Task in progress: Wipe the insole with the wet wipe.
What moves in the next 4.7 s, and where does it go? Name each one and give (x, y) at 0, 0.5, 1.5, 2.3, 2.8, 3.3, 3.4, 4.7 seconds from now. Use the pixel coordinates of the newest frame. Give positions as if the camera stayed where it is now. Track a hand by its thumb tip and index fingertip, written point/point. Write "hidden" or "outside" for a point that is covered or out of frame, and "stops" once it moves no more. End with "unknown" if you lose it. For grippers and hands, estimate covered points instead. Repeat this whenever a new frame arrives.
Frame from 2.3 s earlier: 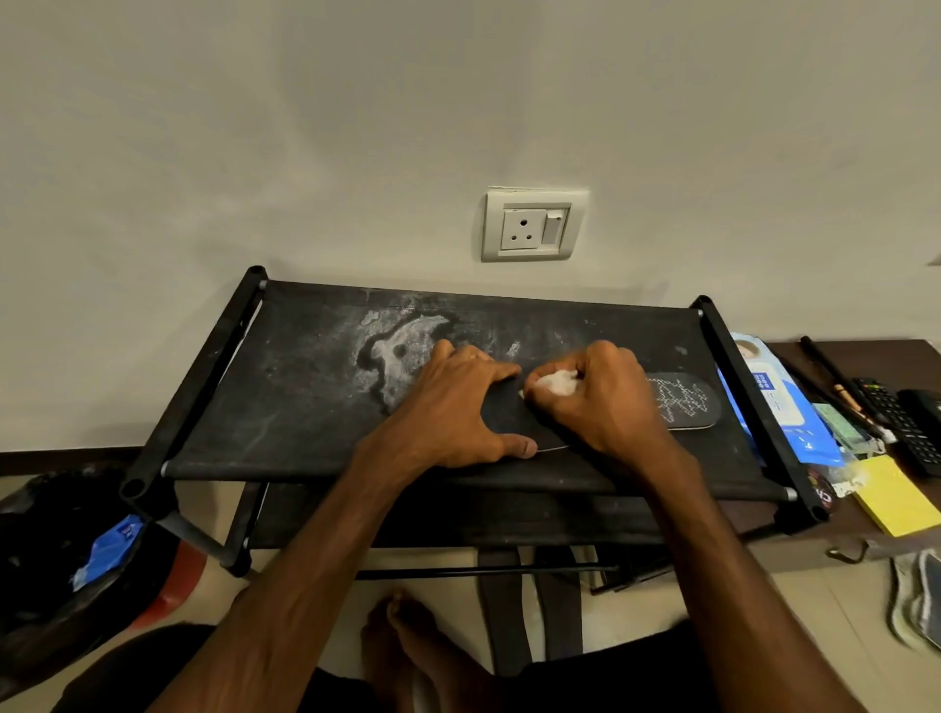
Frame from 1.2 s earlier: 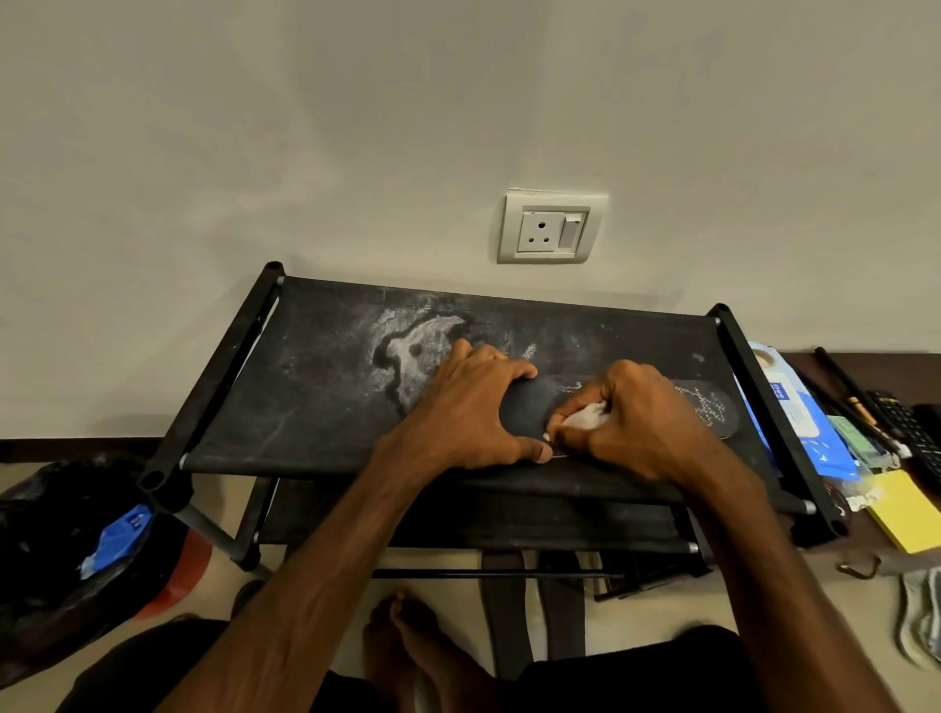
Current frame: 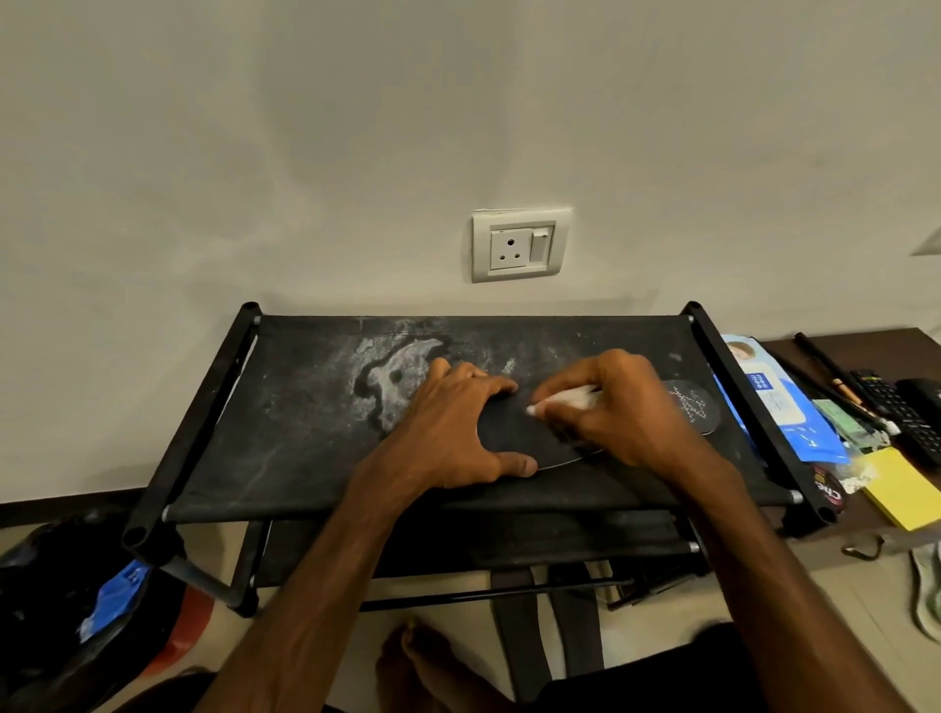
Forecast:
white wet wipe: (569, 398) (559, 390) (551, 407) (568, 418) (555, 403) (568, 442) (557, 422) (495, 413)
left hand: (537, 465)/(518, 376) (529, 466)/(510, 378) (531, 469)/(500, 374) (530, 471)/(508, 384) (530, 469)/(508, 384) (529, 471)/(507, 384) (529, 470)/(506, 385) (516, 470)/(469, 334)
right hand: (542, 411)/(536, 404) (542, 399)/(526, 388) (540, 421)/(520, 413) (555, 430)/(541, 424) (538, 411)/(528, 403) (546, 458)/(527, 447) (535, 432)/(525, 423) (484, 419)/(476, 418)

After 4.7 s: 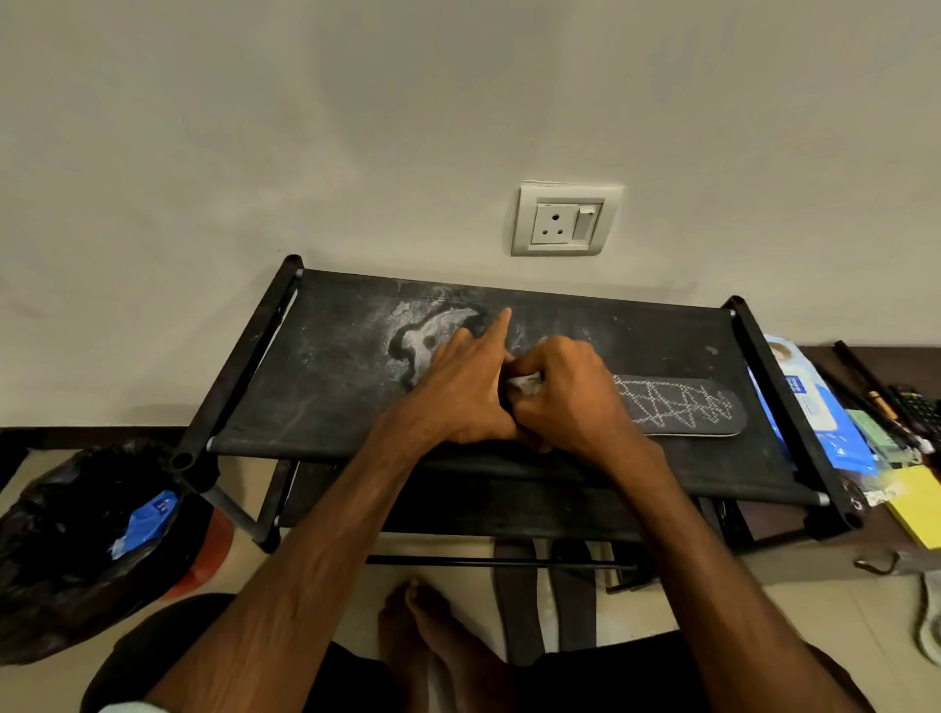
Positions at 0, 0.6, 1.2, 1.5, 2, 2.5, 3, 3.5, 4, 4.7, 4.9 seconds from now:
white wet wipe: (526, 385) (566, 382) (615, 371) (580, 368) (596, 392) (619, 429) (596, 399) (583, 385) (588, 410) (608, 388) (593, 381)
dark insole with white markings: (606, 406) (605, 409) (592, 409) (591, 413) (585, 417) stops
left hand: (542, 442)/(507, 305) (555, 444)/(526, 327) (556, 440)/(540, 348) (569, 444)/(547, 365) stops
right hand: (515, 390)/(506, 389) (543, 386)/(528, 374) (591, 370)/(586, 358) (566, 372)/(553, 365) (582, 400)/(570, 388) (598, 441)/(583, 431) (578, 406)/(565, 397) (568, 393)/(554, 377) (566, 415)/(557, 409) (585, 390)/(576, 382) (579, 381)/(565, 370)

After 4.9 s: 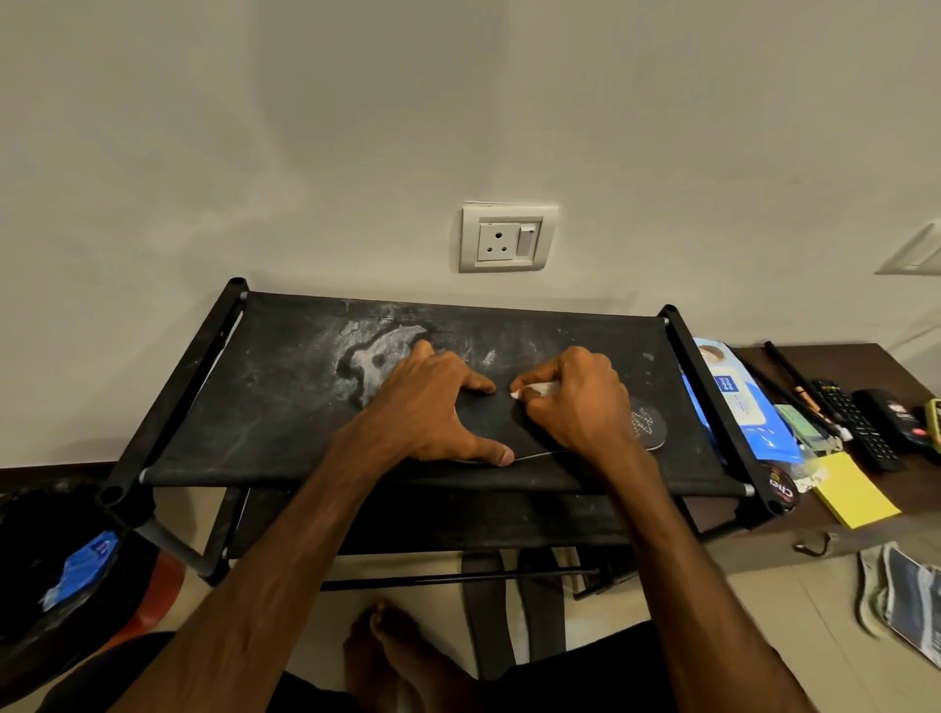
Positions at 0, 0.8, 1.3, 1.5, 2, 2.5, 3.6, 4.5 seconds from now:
white wet wipe: (538, 390) (545, 385) (550, 392) (517, 426) (537, 418) (582, 386) (555, 403) (567, 422)
left hand: (515, 458)/(495, 382) (516, 459)/(498, 384) (514, 455)/(496, 381) (512, 457)/(495, 381) (513, 456)/(496, 380) (506, 458)/(485, 374) (533, 457)/(514, 386) (532, 457)/(514, 388)
right hand: (525, 391)/(512, 381) (528, 390)/(513, 379) (533, 398)/(521, 382) (487, 433)/(487, 421) (508, 421)/(511, 414) (564, 382)/(560, 372) (543, 414)/(526, 403) (552, 429)/(542, 420)

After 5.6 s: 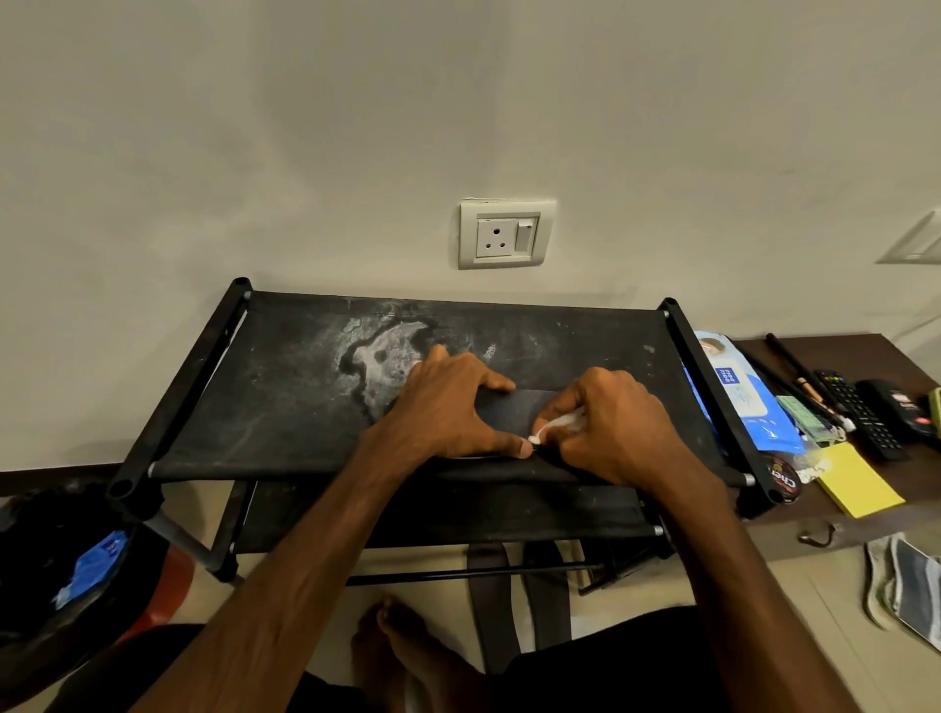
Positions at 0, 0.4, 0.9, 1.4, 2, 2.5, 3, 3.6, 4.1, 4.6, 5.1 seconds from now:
white wet wipe: (562, 423) (553, 419) (560, 411) (570, 380) (585, 385) (564, 400) (571, 387) (583, 394) (579, 411) (580, 417) (566, 417)
dark insole with white markings: (516, 420) (514, 422) (512, 422) (510, 421) (500, 423) stops
right hand: (547, 437)/(533, 429) (535, 427)/(526, 419) (546, 418)/(533, 412) (548, 376)/(548, 369) (564, 384)/(561, 378) (553, 403)/(544, 396) (562, 393)/(548, 383) (574, 400)/(562, 391) (565, 416)/(556, 410) (564, 428)/(552, 417) (549, 427)/(537, 418)

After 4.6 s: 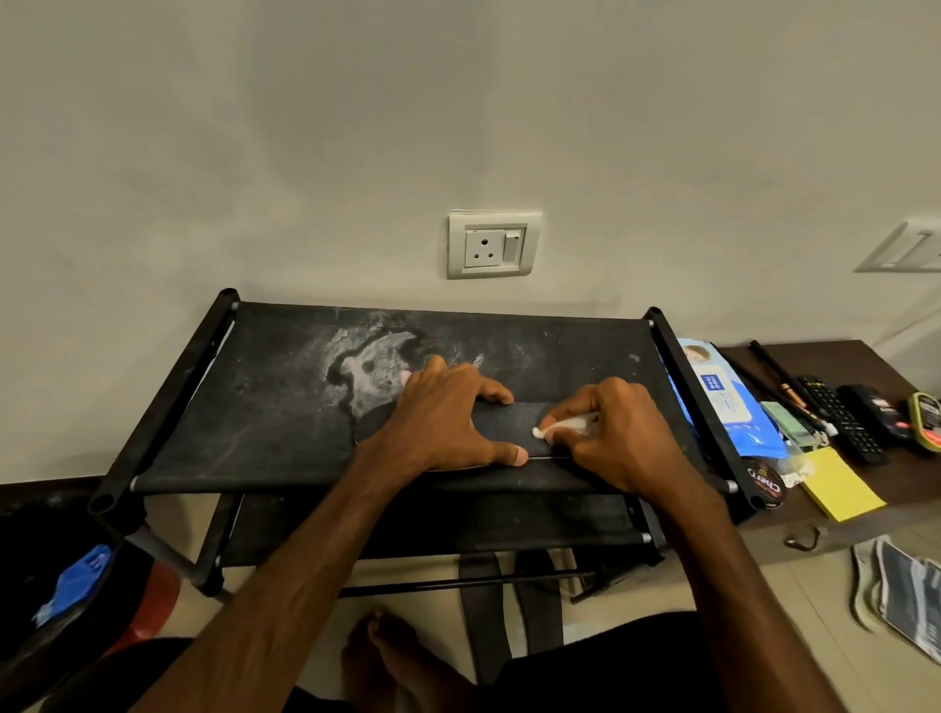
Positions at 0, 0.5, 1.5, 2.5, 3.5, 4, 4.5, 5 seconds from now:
white wet wipe: (568, 425) (554, 425) (562, 425) (556, 399) (580, 402) (588, 406) stops
dark insole with white markings: (487, 432) (489, 433) (489, 432) (487, 433) (466, 433) stops
right hand: (552, 436)/(540, 425) (537, 435)/(526, 426) (544, 437)/(534, 427) (540, 402)/(535, 392) (568, 406)/(556, 402) (576, 412)/(561, 405) stops

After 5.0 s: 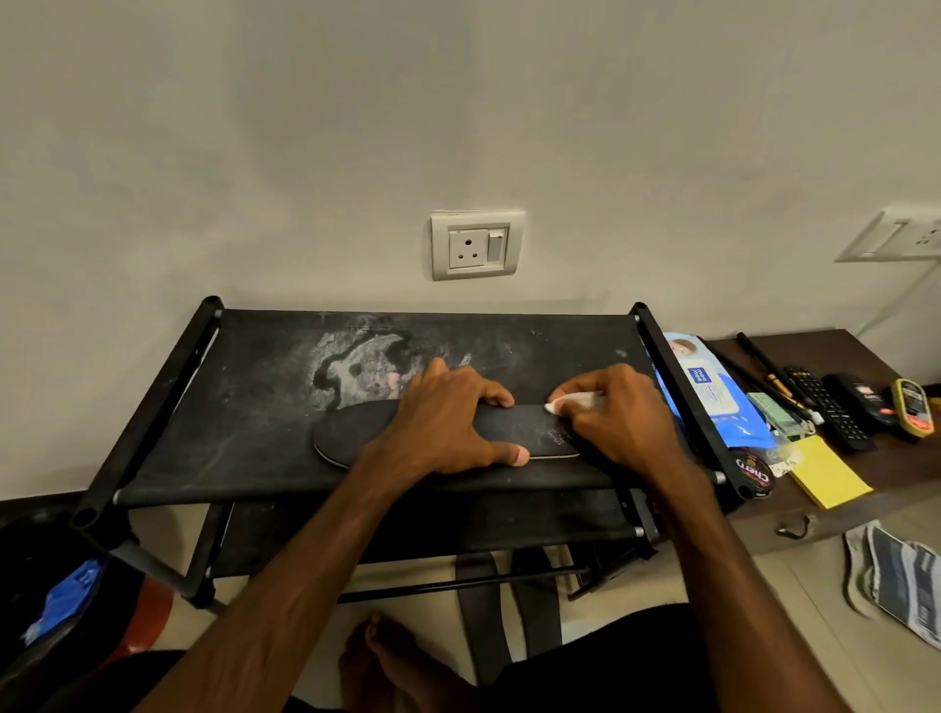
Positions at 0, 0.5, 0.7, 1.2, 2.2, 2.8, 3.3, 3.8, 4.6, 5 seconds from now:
white wet wipe: (578, 400) (578, 415) (577, 421) (564, 429) (563, 438) (609, 433) (595, 442) (598, 420) (595, 430) (583, 424)
right hand: (562, 406)/(549, 399) (563, 417)/(553, 413) (561, 423)/(549, 419) (548, 430)/(540, 429) (544, 437)/(537, 435) (585, 432)/(583, 429) (570, 442)/(570, 438) (577, 422)/(578, 418) (573, 432)/(571, 430) (569, 430)/(558, 422)

